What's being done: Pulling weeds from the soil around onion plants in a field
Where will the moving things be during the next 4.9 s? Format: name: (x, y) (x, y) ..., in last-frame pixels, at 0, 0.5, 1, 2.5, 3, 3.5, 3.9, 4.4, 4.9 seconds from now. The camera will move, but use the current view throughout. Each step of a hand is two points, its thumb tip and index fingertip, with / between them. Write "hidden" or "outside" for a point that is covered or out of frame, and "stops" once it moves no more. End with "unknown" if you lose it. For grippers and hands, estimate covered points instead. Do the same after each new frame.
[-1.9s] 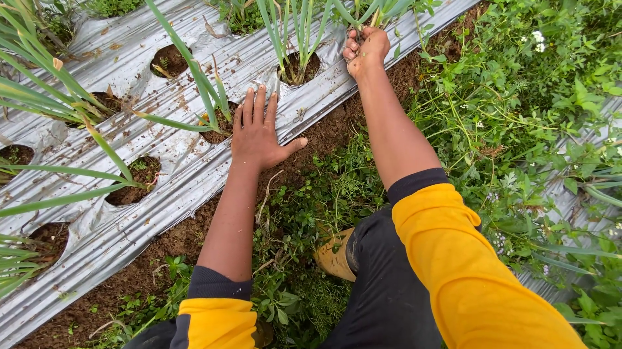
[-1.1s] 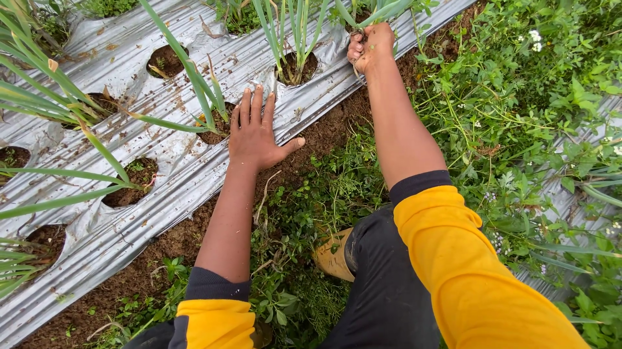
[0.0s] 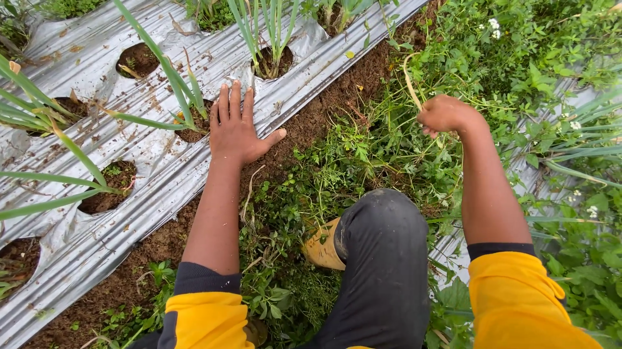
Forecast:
pale yellow withered stalk: (412, 89) (406, 146) hidden hidden hidden hidden hidden hidden hidden
left hand: (287, 131)/(250, 90) (285, 130)/(248, 88) (286, 126)/(250, 85) (286, 130)/(252, 87) (288, 129)/(253, 85) (290, 129)/(254, 86) (288, 127)/(253, 83) (277, 115)/(249, 81) (281, 121)/(251, 88)
right hand: (418, 115)/(421, 127) (371, 58)/(371, 42) (372, 11)/(365, 18) unknown

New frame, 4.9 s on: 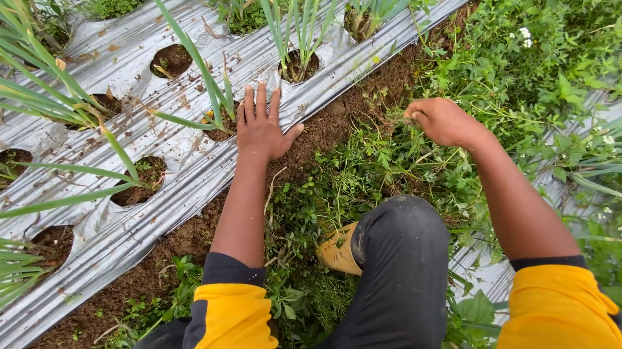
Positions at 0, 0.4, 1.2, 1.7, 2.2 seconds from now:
small thin weed tuft: (397, 116) (462, 130) hidden hidden hidden
right hand: (410, 114)/(405, 121) (472, 143)/(483, 121) (375, 36)/(365, 28) (342, 32)/(341, 31) (355, 33)/(341, 34)

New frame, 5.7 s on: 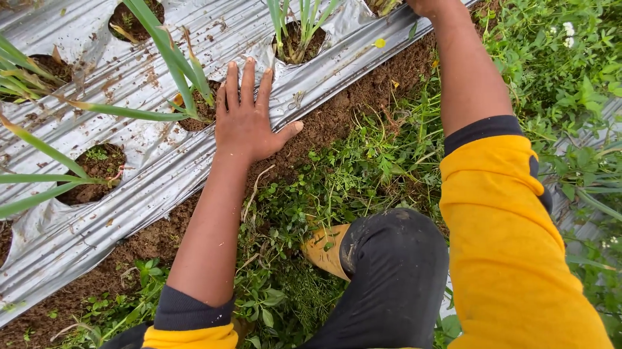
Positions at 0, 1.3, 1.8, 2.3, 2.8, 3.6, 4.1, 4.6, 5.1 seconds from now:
left hand: (304, 123)/(267, 69) (307, 123)/(270, 70) (304, 122)/(268, 69) (304, 122)/(267, 69) (306, 131)/(272, 75) (252, 255)/(229, 200) (199, 283)/(198, 269) (195, 282)/(203, 272) (196, 286)/(199, 286)
right hand: outside (477, 58)/(474, 58) unknown

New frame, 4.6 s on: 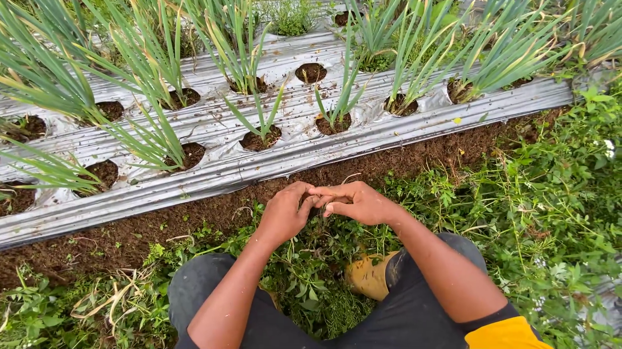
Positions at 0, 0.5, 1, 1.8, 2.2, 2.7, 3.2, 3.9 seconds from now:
left hand: (312, 195)/(314, 195) (315, 194)/(312, 200) (310, 203)/(311, 201) (309, 207)/(300, 206) (308, 207)/(321, 201) (363, 150)/(364, 138) (389, 119)/(377, 101) (393, 112)/(376, 94)
right hand: (329, 206)/(312, 185) (334, 192)/(324, 182) (343, 177)/(334, 171) (409, 155)/(402, 147) (448, 131)/(445, 127) (423, 88)/(429, 72) (406, 71)/(419, 69) (424, 54)/(426, 47)

